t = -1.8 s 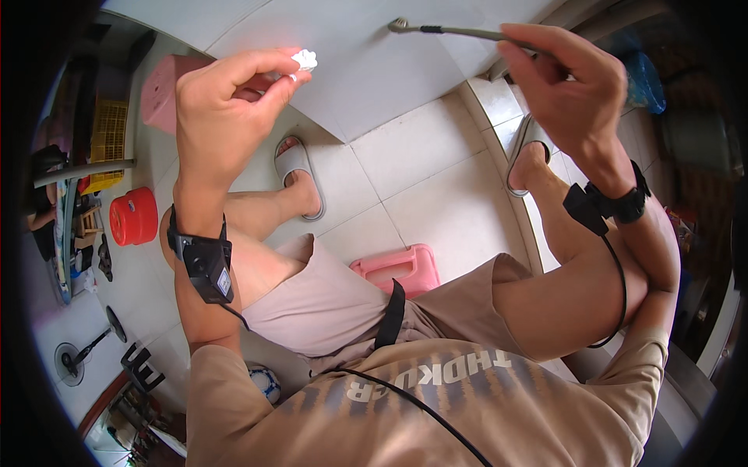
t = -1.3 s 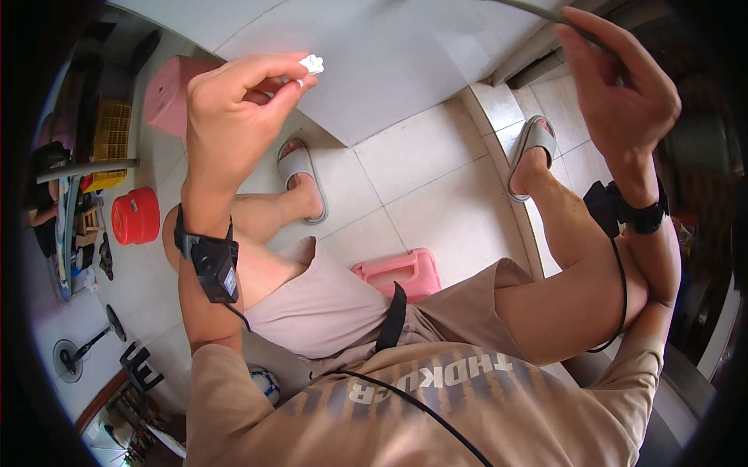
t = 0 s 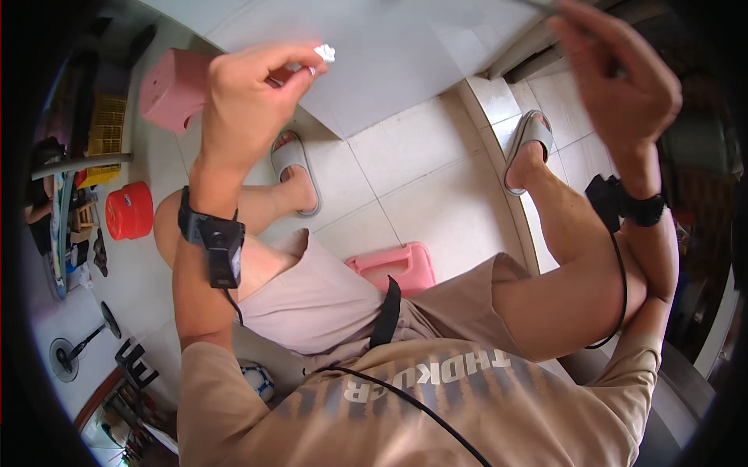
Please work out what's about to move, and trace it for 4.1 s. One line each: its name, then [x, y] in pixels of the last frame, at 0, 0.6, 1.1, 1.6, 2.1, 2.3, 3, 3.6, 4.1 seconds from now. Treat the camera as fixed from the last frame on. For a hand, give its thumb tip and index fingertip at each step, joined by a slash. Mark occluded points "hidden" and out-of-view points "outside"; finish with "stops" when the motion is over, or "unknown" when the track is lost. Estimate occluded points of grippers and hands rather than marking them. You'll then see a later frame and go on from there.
gray toothbrush with black grip: [535, 5] [500, 21] [511, 23] [522, 26] [530, 24] [533, 23] [519, 24] [485, 37] [476, 7]
crumpled white tissue: [324, 54] [315, 55] [310, 49] [320, 59] [323, 58] [311, 57] [300, 60] [303, 62] [321, 65]
left hand: [306, 70]/[319, 59] [297, 65]/[313, 54] [290, 64]/[304, 52] [307, 71]/[316, 60] [302, 72]/[314, 61] [298, 69]/[305, 60] [285, 71]/[291, 60] [284, 74]/[293, 63] [296, 82]/[306, 71]
right hand: [561, 25]/[564, 4] [537, 30]/[542, 21] [579, 17]/[586, 9] [545, 34]/[549, 25] [615, 20]/[618, 12] [553, 35]/[553, 24] [548, 40]/[547, 25] [514, 55]/[513, 45] [524, 30]/[533, 16]

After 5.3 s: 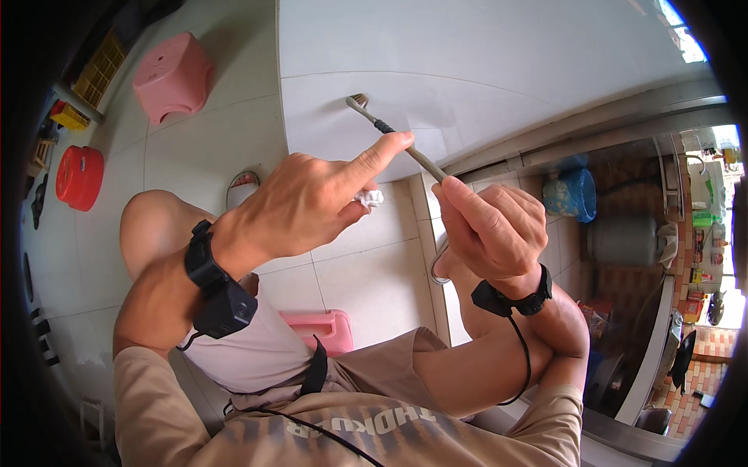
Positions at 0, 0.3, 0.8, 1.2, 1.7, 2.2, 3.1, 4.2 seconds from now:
gray toothbrush with black grip: [408, 148] [394, 155] [373, 167] [376, 166] [372, 159] [382, 148] stops
crumpled white tissue: [369, 198] [364, 193] [364, 181] [367, 175] [363, 164] [371, 155] stops
left hand: [355, 205]/[401, 134] [357, 201]/[395, 136] [354, 189]/[372, 168] [357, 180]/[376, 155] [352, 172]/[371, 149] [359, 156]/[381, 132] [359, 162]/[385, 133] [364, 163]/[377, 137]
right hand: [444, 190]/[448, 179] [437, 191]/[432, 176] [406, 202]/[400, 173] [413, 220]/[404, 179] [413, 201]/[392, 157] [406, 199]/[396, 146] [420, 193]/[414, 166] [441, 204]/[440, 179]

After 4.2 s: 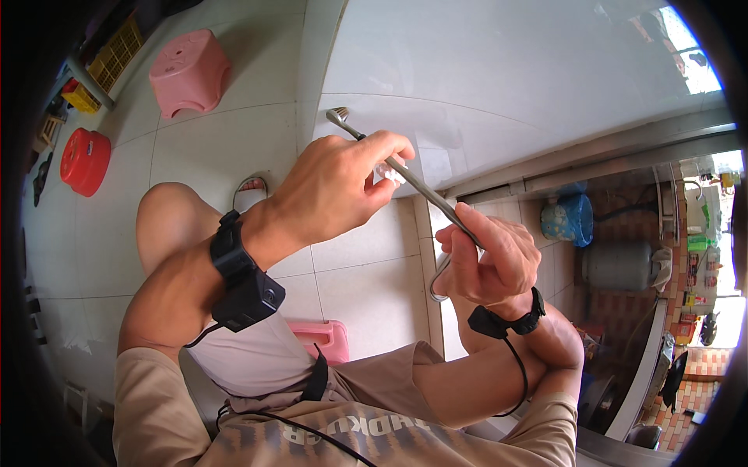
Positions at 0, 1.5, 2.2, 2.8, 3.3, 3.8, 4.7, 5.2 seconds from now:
gray toothbrush with black grip: [403, 170] [393, 174] [383, 189] [378, 181] [372, 177] [393, 175] [402, 178] [429, 171]
crumpled white tissue: [392, 173] [379, 189] [365, 199] [369, 190] [359, 186] [379, 182] [384, 185] [386, 200]
left hand: [386, 180]/[401, 157] [377, 188]/[380, 168] [365, 197]/[370, 179] [361, 196]/[363, 178] [352, 192]/[352, 174] [375, 182]/[380, 165] [383, 190]/[379, 169] [378, 207]/[422, 143]
right hand: [456, 225]/[461, 202] [437, 213]/[435, 186] [415, 222]/[410, 200] [417, 227]/[414, 192] [414, 224]/[406, 192] [393, 239]/[382, 215] [435, 223]/[420, 212] [456, 217]/[463, 190]

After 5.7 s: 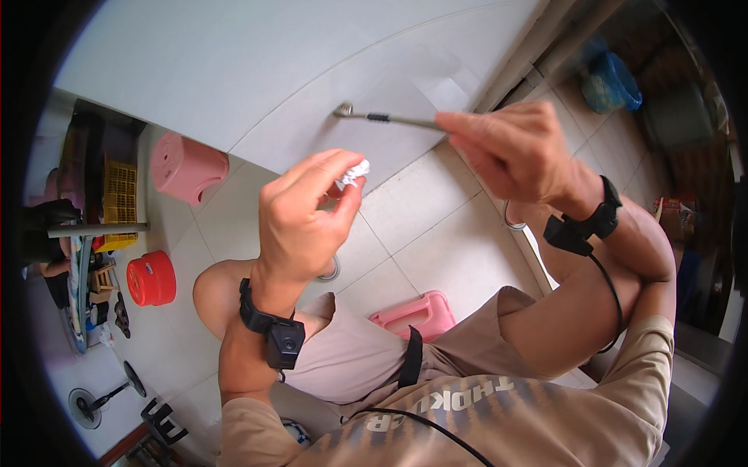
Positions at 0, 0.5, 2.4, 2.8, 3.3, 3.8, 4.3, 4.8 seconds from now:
gray toothbrush with black grip: [415, 123] [471, 76] [574, 44] [560, 44] [507, 78] [497, 96] [506, 360] hidden
crumpled white tissue: [354, 173] [308, 148] [317, 161] [312, 159] [322, 158] [327, 154] stops
left hand: [356, 181]/[362, 149] [310, 157]/[301, 136] [317, 174]/[312, 154] [316, 170]/[309, 147] [322, 167]/[316, 142] [328, 164]/[319, 129] [326, 163]/[322, 119] [327, 163]/[320, 122]
right hand: [462, 140]/[445, 123] [506, 91]/[507, 80] [575, 51]/[579, 52] [570, 49]/[569, 51] [520, 73]/[517, 75] [523, 101]/[513, 86] [586, 412]/[596, 393] unknown

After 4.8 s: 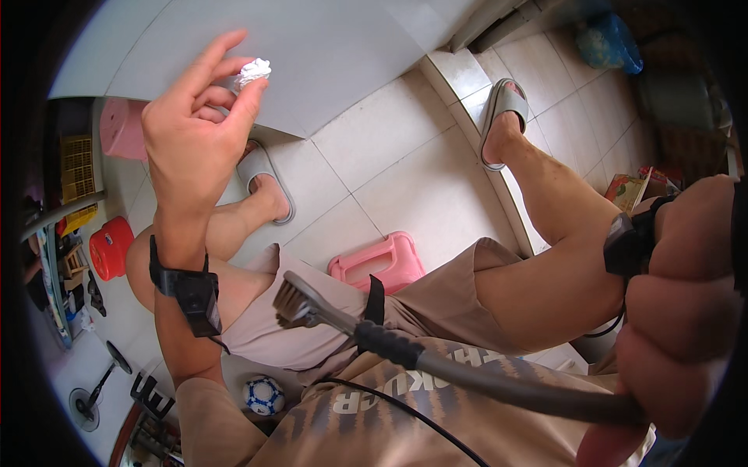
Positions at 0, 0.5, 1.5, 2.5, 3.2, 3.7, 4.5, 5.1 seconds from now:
crumpled white tissue: [254, 71] [254, 68] [252, 81] [243, 77] [233, 79] [229, 81] [233, 75] [250, 75]
left hand: [250, 86]/[241, 38] [251, 80]/[237, 35] [248, 84]/[226, 35] [239, 88]/[225, 32] [229, 90]/[220, 31] [222, 90]/[211, 33] [229, 86]/[225, 30] [250, 74]/[228, 17]

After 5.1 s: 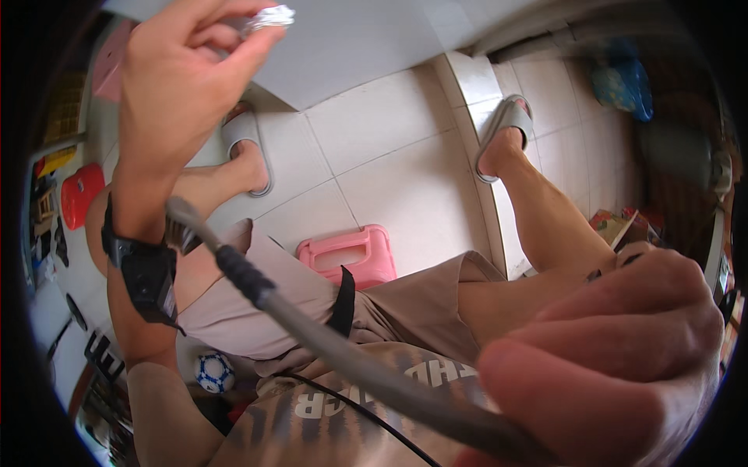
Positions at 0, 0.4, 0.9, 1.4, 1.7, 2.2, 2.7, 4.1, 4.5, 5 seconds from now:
gray toothbrush with black grip: hidden hidden [324, 339] [279, 337] [317, 262] [397, 130] [453, 53] [336, 23] [371, 31] outside
crumpled white tissue: [272, 18] [278, 25] [260, 25] [268, 25] [237, 30] [259, 28] [261, 29] hidden hidden hidden
left hand: [273, 16]/outside [266, 32]/outside [251, 39]/outside [261, 34]/outside [228, 38]/outside [249, 33]/outside [253, 40]/outside [281, 133]/[294, 99] [272, 134]/[280, 86] [254, 125]/[263, 104]

